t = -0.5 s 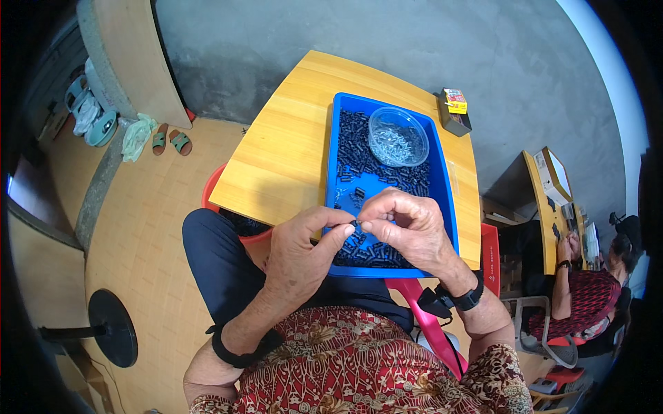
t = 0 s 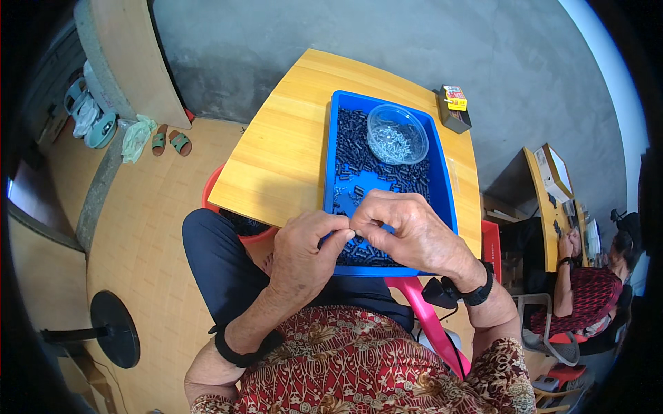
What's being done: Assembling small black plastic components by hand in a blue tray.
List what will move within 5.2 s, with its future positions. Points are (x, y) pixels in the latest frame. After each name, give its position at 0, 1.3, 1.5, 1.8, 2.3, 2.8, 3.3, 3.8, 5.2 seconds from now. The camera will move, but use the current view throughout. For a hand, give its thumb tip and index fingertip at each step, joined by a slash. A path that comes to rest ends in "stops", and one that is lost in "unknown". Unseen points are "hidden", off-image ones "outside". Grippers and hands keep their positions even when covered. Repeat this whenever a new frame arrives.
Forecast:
small black plastic component: (351, 226) (336, 214) (336, 218) (336, 217) (336, 216) (343, 217) (343, 218) (346, 224) (349, 224)
left hand: (345, 233)/(345, 224) (329, 217)/(337, 208) (330, 218)/(339, 212) (331, 219)/(339, 213) (330, 216)/(337, 210) (337, 218)/(346, 214) (338, 220)/(346, 218) (341, 222)/(348, 219) (344, 225)/(349, 221)
right hand: (362, 228)/(364, 228) (346, 227)/(349, 212) (346, 228)/(347, 212) (346, 227)/(346, 211) (344, 226)/(344, 209) (346, 230)/(354, 217) (346, 228)/(356, 221) (348, 229)/(354, 219) (352, 232)/(356, 220)

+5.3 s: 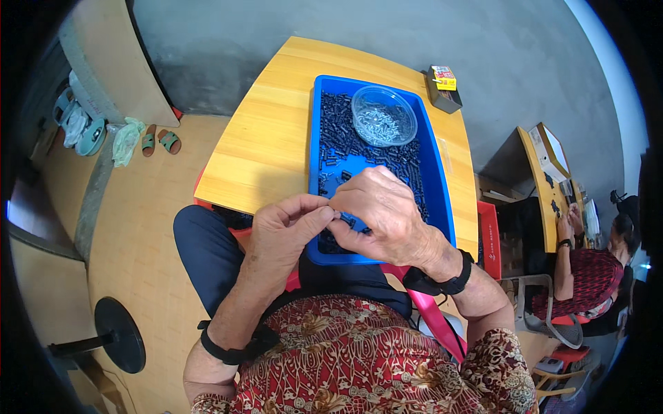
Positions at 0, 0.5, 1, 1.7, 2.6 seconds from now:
small black plastic component: (333, 210) (325, 203) (321, 201) (316, 200) (305, 196)
left hand: (328, 211)/(334, 206) (320, 207)/(327, 202) (317, 205)/(324, 201) (313, 205)/(319, 199) (303, 200)/(308, 199)
right hand: (339, 219)/(340, 205) (392, 207)/(389, 199) (392, 193)/(389, 185) (408, 204)/(403, 193) (398, 222)/(398, 216)

